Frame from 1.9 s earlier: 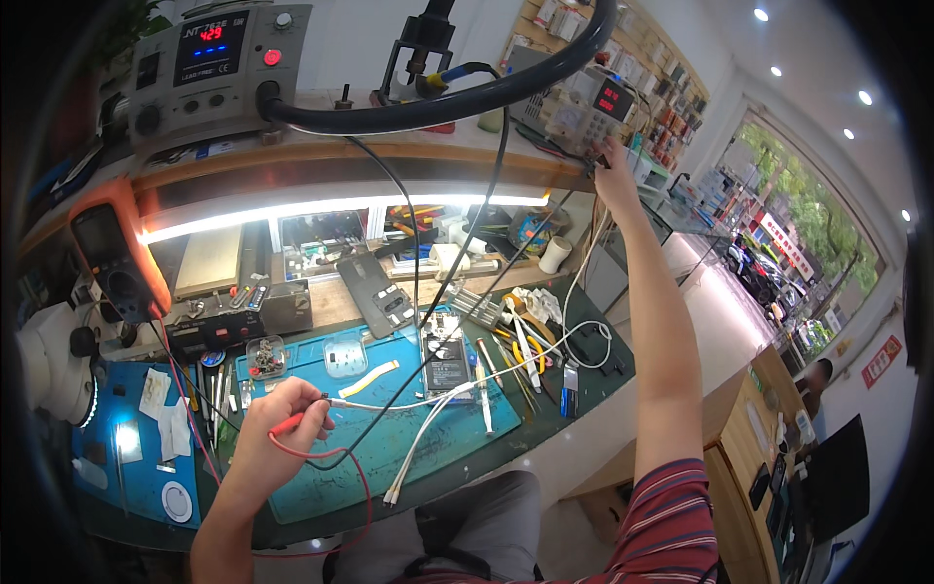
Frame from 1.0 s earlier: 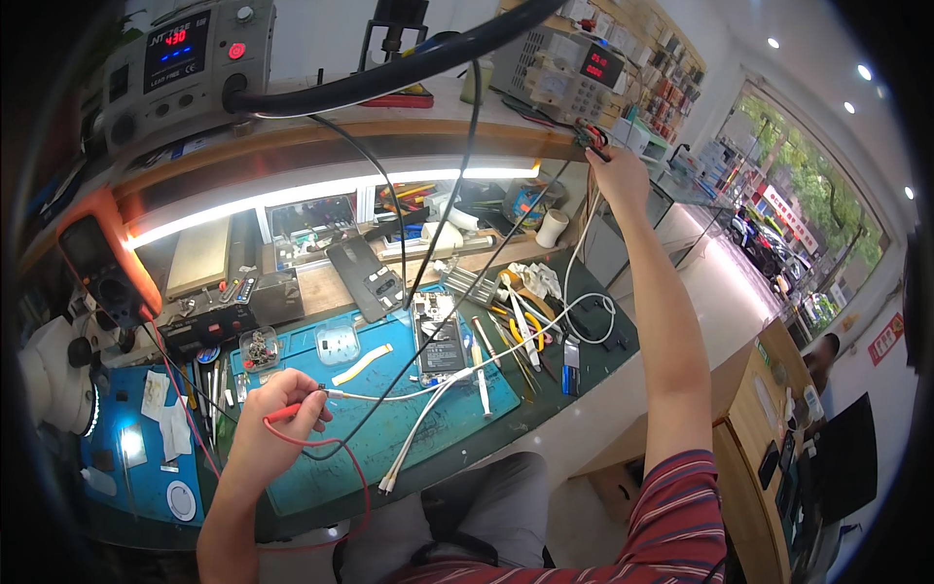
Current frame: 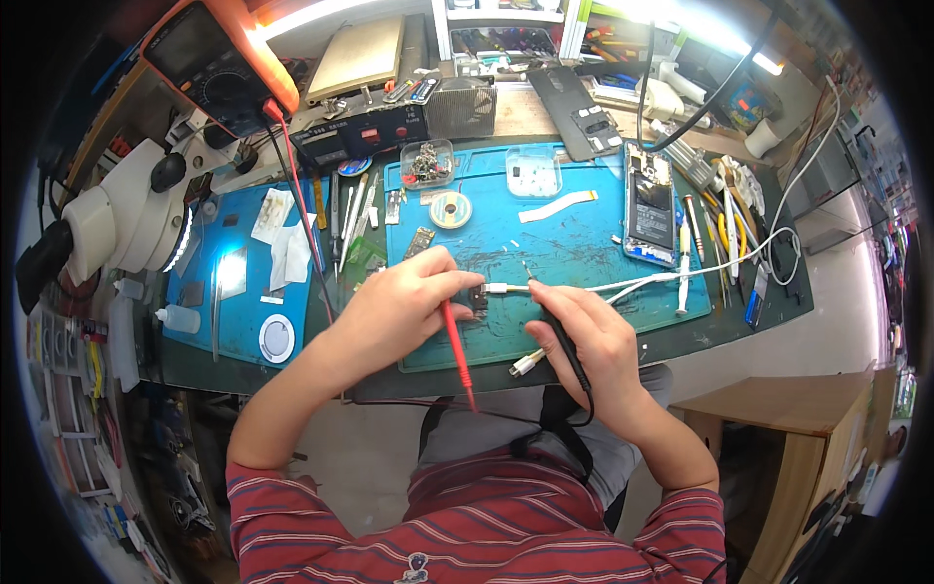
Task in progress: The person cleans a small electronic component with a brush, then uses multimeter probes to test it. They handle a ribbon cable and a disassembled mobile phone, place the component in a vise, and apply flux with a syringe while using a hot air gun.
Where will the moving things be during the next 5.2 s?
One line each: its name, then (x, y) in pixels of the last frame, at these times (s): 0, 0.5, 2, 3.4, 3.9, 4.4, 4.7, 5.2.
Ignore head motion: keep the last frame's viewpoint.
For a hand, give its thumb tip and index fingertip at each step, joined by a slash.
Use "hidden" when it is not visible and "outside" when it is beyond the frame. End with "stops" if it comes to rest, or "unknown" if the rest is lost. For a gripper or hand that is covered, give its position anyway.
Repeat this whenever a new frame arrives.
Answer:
red multimeter probe: (455, 343) (472, 352) (390, 342) (433, 370) (437, 368) (440, 367) (438, 368) (427, 365)
black multimeter probe: (563, 340) (536, 365) (532, 384) stops
small charging port circuit board: (477, 298) (487, 303) (492, 310) stops
left hand: (468, 312)/(474, 285) (478, 322)/(480, 291) (460, 308)/(455, 265) (466, 340)/(469, 321) unknown
right hand: (539, 326)/(539, 289) (518, 358)/(514, 330) (520, 363)/(510, 337) (517, 362)/(510, 341) stops

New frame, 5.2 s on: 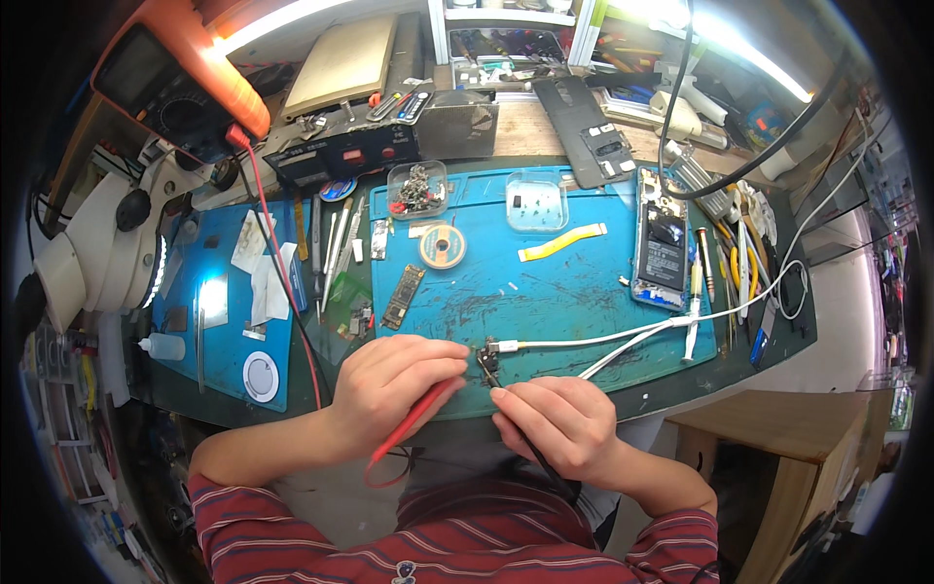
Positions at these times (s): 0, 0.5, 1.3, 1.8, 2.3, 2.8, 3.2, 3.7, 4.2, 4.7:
black multimeter probe: (525, 435) (477, 511) (392, 449) hidden hidden hidden hidden hidden hidden hidden
orange ribbon cable: (562, 242) (562, 242) (548, 230) (554, 288) (550, 297) (557, 305) (541, 312) (535, 306) (533, 294) (539, 297)
left hand: (452, 380)/(459, 366) outside (388, 482)/(394, 471) (426, 416)/(445, 405) (449, 280)/(452, 268) (433, 292)/(440, 269) (500, 338)/(511, 283) (491, 327)/(490, 298) (492, 309)/(486, 282) (492, 311)/(488, 288)
right hand: (507, 413)/(503, 391) (500, 487)/(474, 474) (583, 228)/(588, 209) (601, 295)/(604, 282) (594, 306)/(602, 288) (614, 309)/(621, 293) (603, 308)/(607, 290) (595, 313)/(590, 272) (590, 311)/(588, 293) (590, 315)/(589, 296)

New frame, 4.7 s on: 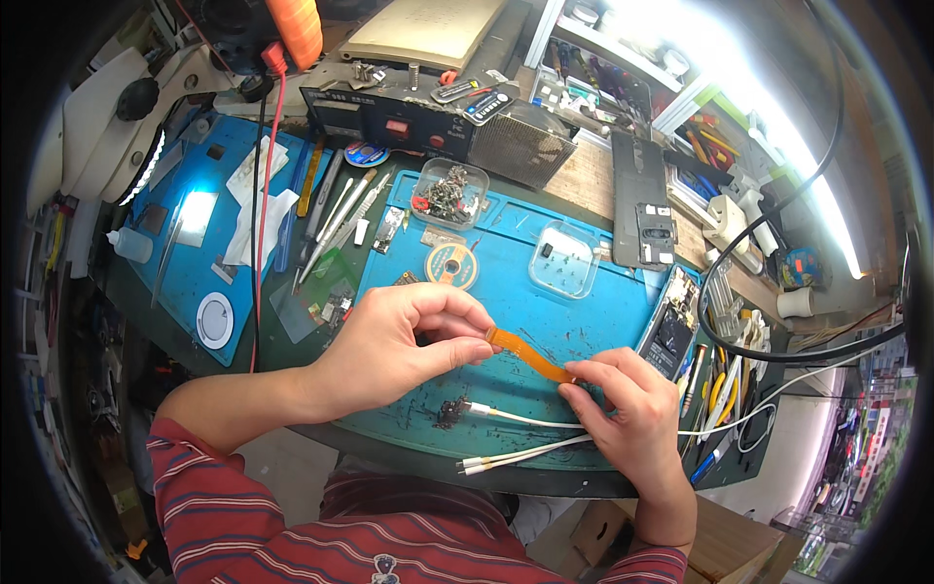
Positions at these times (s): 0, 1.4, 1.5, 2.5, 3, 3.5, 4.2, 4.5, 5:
small charging port circuit board: (452, 412) (532, 476) (546, 486) (521, 448) hidden hidden (475, 229) (481, 236) (506, 296)
white multi-head charging cable: (590, 432) (696, 428) (702, 429) (792, 414) (757, 324) stops
orange ribbon cable: (528, 355) (519, 330) (520, 330) (519, 342) stops
disassembled mobile phone: (670, 331) (670, 331) (670, 331) (670, 331) (656, 331) (668, 341) (502, 408) stops
tiny black rubber cap: (546, 251) (546, 251) (546, 251) (546, 251) hidden hidden hidden (550, 244) (540, 291)
left hand: (478, 354)/(483, 328) (469, 292)/(474, 304) (469, 292)/(474, 302) (525, 450)/(535, 440) unknown
right hand: (568, 390)/(576, 374) (715, 439)/(722, 436) (720, 441)/(727, 438) (787, 465)/(793, 461) (619, 312)/(691, 302) (636, 378)/(696, 323) (551, 241)/(565, 232) (558, 235)/(570, 235) (538, 288)/(535, 267)

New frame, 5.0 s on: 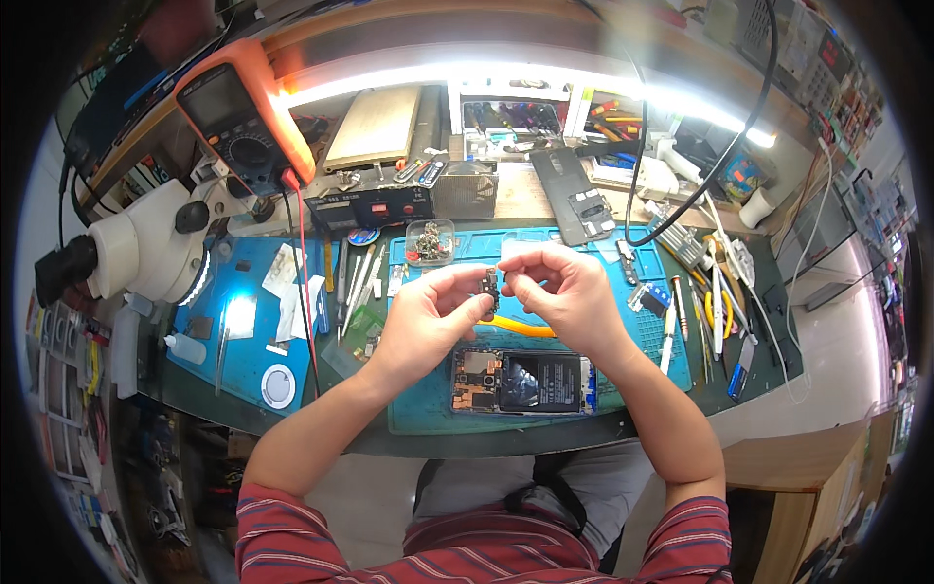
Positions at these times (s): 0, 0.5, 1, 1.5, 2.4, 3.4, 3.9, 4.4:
tiny black rubber cap: (504, 272) (501, 280) (501, 282) (502, 288) hidden (501, 290) stops
left hand: (489, 301)/(490, 272) (487, 305)/(486, 277) (487, 304)/(487, 276) (490, 308)/(503, 291) (489, 304)/(497, 295) (464, 298)/(467, 295) stops
right hand: (510, 279)/(504, 267) (508, 278)/(504, 262) (509, 277)/(505, 261) (517, 290)/(517, 254) (509, 301)/(499, 278) (509, 294)/(497, 281) stops

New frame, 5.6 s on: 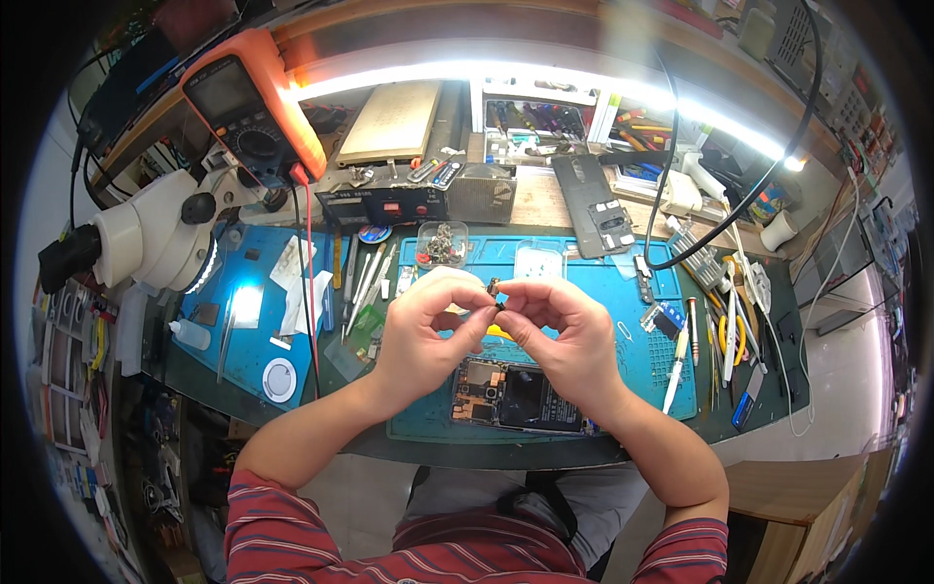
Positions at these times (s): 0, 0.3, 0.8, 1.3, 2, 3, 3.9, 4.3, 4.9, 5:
small charging port circuit board: (495, 295) (491, 294) (491, 294) (493, 300) (489, 300) (499, 306) (498, 317) (488, 302) (494, 307) (496, 305)
right hand: (501, 320)/(501, 294) (497, 327)/(501, 308) (500, 322)/(505, 310) (506, 315)/(509, 305) (507, 328)/(510, 317) (518, 304)/(509, 315) (509, 310)/(501, 321) (506, 310)/(503, 296) (506, 317)/(505, 307) (509, 315)/(505, 304)

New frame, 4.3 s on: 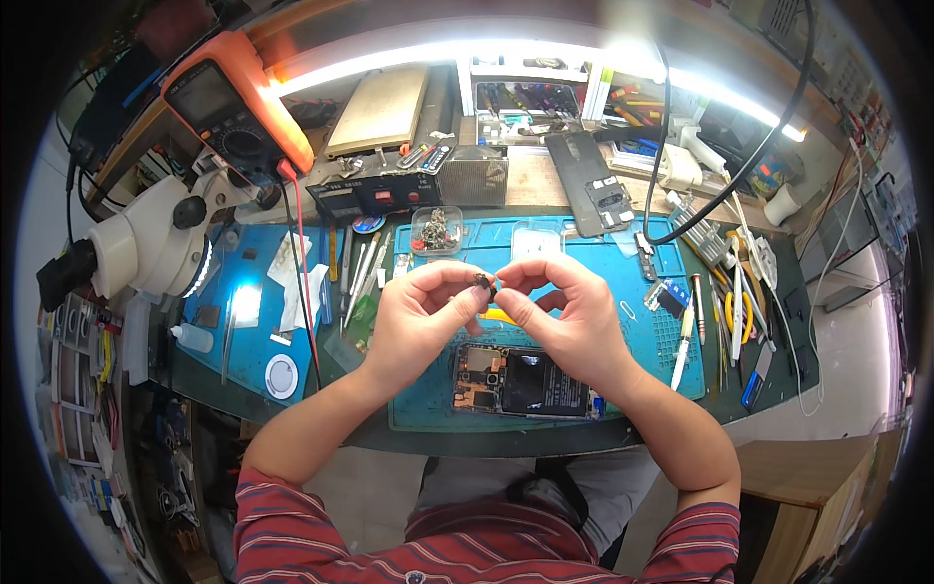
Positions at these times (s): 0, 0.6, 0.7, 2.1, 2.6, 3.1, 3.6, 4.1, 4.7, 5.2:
small charging port circuit board: (486, 286) (492, 291) (494, 289) (505, 297) (500, 297) (502, 294) (498, 309) (493, 310) (499, 301) (504, 306)
tiny black rubber cap: (493, 289) (498, 297) (499, 299) (506, 286) (500, 285) (505, 291) (507, 318) (503, 321) hidden hidden
left hand: (482, 295)/(488, 279) (488, 299)/(493, 284) (485, 297)/(494, 281) (490, 309)/(497, 284) (491, 302)/(495, 280) (489, 306)/(488, 273) (489, 341)/(497, 329) (490, 346)/(489, 338) (488, 309)/(470, 236) (491, 306)/(489, 263)
right hand: (505, 294)/(502, 280) (505, 301)/(504, 290) (508, 298)/(504, 287) (513, 297)/(509, 293) (512, 295)/(505, 287) (505, 302)/(503, 288) (499, 334)/(508, 301) (497, 336)/(511, 304) (514, 295)/(504, 288) (516, 297)/(518, 285)

